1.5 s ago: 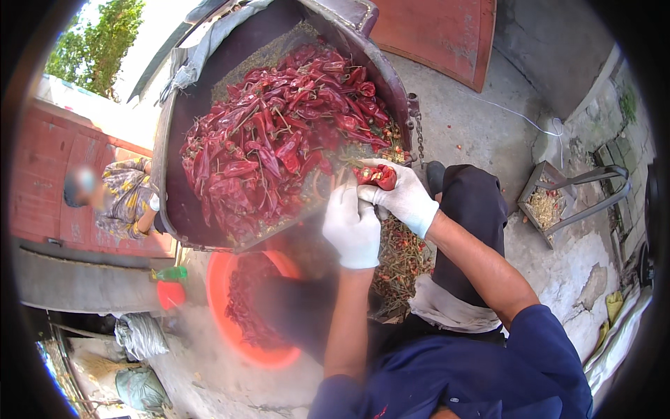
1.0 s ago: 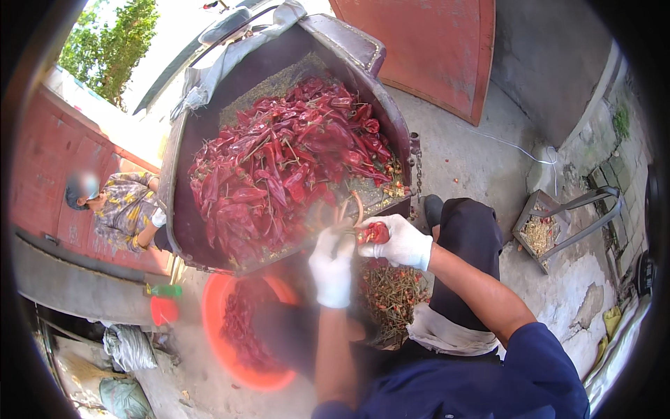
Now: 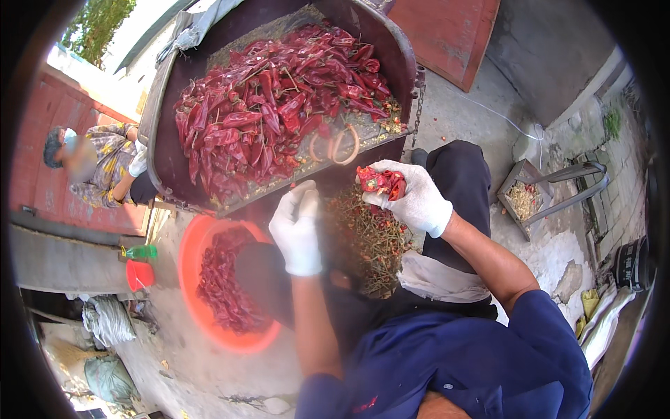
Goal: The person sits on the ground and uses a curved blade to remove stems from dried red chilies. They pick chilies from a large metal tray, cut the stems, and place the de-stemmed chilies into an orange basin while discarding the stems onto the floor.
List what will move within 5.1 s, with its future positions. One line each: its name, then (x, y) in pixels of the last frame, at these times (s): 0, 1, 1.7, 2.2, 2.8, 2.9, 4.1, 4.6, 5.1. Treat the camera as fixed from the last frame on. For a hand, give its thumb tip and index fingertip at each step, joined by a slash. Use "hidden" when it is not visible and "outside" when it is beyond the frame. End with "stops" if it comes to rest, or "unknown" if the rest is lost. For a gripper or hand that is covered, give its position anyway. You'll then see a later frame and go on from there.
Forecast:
scissors with tan loop handles: (335, 140) (335, 140) (335, 140) (335, 140) (343, 152) (344, 157) (356, 186) (361, 190) (363, 197)
bunch of dried red chilies: (381, 182) (385, 224) (392, 180) (390, 190) (390, 173) (391, 173) (392, 167) (396, 172) (390, 182)
left hand: (312, 193)/(308, 184) (366, 226)/(368, 218) (373, 177)/(373, 169) (366, 178)/(365, 175) (342, 164)/(326, 152) (338, 172)/(323, 154) (353, 199)/(349, 176) (357, 211)/(355, 174) (360, 215)/(359, 179)
right hand: (363, 201)/(366, 176) (381, 229)/(384, 221) (381, 192)/(384, 185) (378, 203)/(378, 196) (376, 179)/(378, 177) (377, 179)/(379, 178) (377, 175)/(378, 166) (381, 179)/(379, 165) (389, 182)/(378, 172)

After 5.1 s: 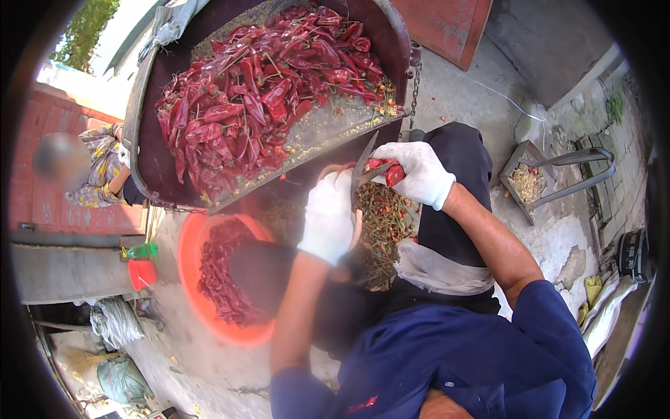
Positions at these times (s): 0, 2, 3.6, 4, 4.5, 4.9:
scissors with tan loop handles: (356, 189) (329, 138) (316, 133) stops
bunch of dried red chilies: (385, 171) (391, 150) (368, 204) (351, 206) (352, 252) (235, 217)
left hand: (354, 207)/(351, 169) (322, 126)/(312, 109) (331, 198)/(336, 196) (301, 208)/(315, 201) (239, 239)/(244, 236) (301, 228)/(286, 216)
right hand: (384, 171)/(372, 160) (378, 159)/(371, 151) (353, 214)/(350, 201) (333, 220)/(333, 213) (342, 260)/(347, 259) (216, 248)/(215, 212)

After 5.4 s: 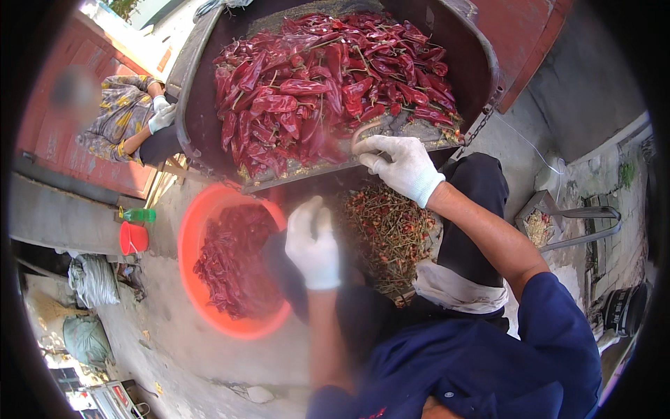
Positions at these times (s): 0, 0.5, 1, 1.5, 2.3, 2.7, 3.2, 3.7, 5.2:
bunch of dried red chilies: hidden (409, 98) (409, 122) (401, 166) (418, 173) (403, 167) (426, 145) (377, 162) (400, 218)
left hand: (321, 212)/(316, 202) (384, 183)/(382, 173) (411, 159)/(414, 135) (385, 177)/(384, 163) (273, 144)/(250, 140) (370, 88)/(351, 60) (366, 78)/(345, 54) (376, 173)/(374, 185) (275, 202)/(289, 203)
right hand: (363, 160)/(358, 150) (414, 107)/(418, 97) (414, 126)/(408, 133) (406, 181)/(407, 143) (412, 146)/(403, 163) (394, 144)/(391, 159) (414, 132)/(414, 137) (400, 198)/(390, 162) (389, 194)/(392, 215)

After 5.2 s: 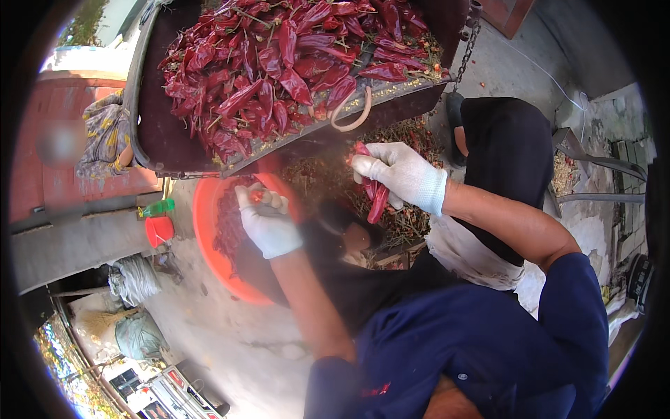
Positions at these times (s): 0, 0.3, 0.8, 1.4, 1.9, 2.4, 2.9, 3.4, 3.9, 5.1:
bunch of dried red chilies: (371, 183) (392, 184) (418, 121) (389, 144) (350, 171) (364, 206) (372, 211) (376, 218) (373, 225) (368, 157)
left hand: (243, 187)/(257, 184) (354, 101)/(352, 87) (381, 78)/(367, 70) (350, 154)/(345, 139) (330, 162)/(337, 159) (325, 190)/(332, 186) (342, 200)/(341, 200) (351, 204)/(347, 202) (368, 199)/(356, 186) (352, 181)/(359, 182)
right hand: (352, 159)/(363, 180) (367, 162)/(370, 174) (402, 98)/(400, 103) (373, 148)/(377, 131) (354, 181)/(347, 166) (351, 217)/(358, 214) (375, 217)/(380, 210) (383, 224)/(386, 215) (381, 231)/(384, 220) (354, 163)/(352, 146)

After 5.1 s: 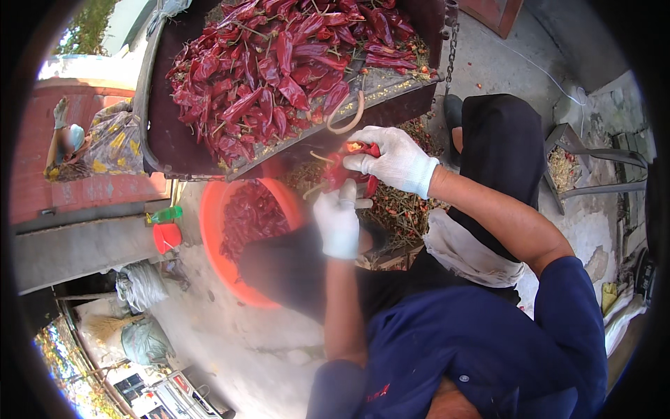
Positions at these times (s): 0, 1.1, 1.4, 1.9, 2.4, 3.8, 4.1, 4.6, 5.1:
bunch of dried red chilies: (361, 157) (363, 156) (365, 161) (371, 158) (377, 185) (339, 148) (343, 140) (352, 156) (353, 150)
left hand: (347, 181)/(355, 182) (351, 177)/(337, 165) (328, 170)/(337, 168) (301, 170)/(309, 164) (339, 173)/(342, 170) (252, 121)/(239, 118) (264, 143)/(254, 138) (325, 160)/(332, 150) (339, 159)/(326, 152)
right hand: (347, 162)/(346, 147) (363, 166)/(361, 144) (356, 178)/(359, 163) (364, 167)/(356, 154) (366, 198)/(361, 190) (329, 153)/(331, 153) (332, 142)/(333, 140) (345, 128)/(343, 142) (353, 159)/(355, 144)

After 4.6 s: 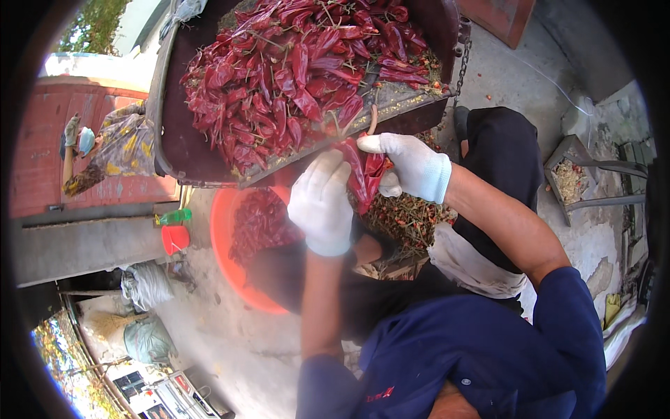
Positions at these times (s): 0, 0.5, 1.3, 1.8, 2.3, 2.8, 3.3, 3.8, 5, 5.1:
bunch of dried red chilies: (365, 171) (366, 164) (374, 168) (360, 167) (352, 168) (351, 170) (340, 178) (345, 191) (334, 189) (335, 191)
left hand: (339, 174)/(346, 165) (352, 172)/(340, 165) (295, 151)/(285, 151) (279, 124)/(271, 126) (268, 130)/(261, 129) (296, 147)/(276, 140) (262, 173)/(256, 170) (323, 188)/(324, 184) (303, 198)/(297, 187) (307, 198)/(302, 188)
right hand: (360, 144)/(357, 156) (366, 173)/(368, 158) (362, 177)/(362, 171) (348, 176)/(354, 170) (338, 179)/(345, 170) (342, 176)/(349, 166) (339, 187)/(326, 149) (352, 195)/(335, 175) (347, 195)/(326, 172) (345, 198)/(325, 172)

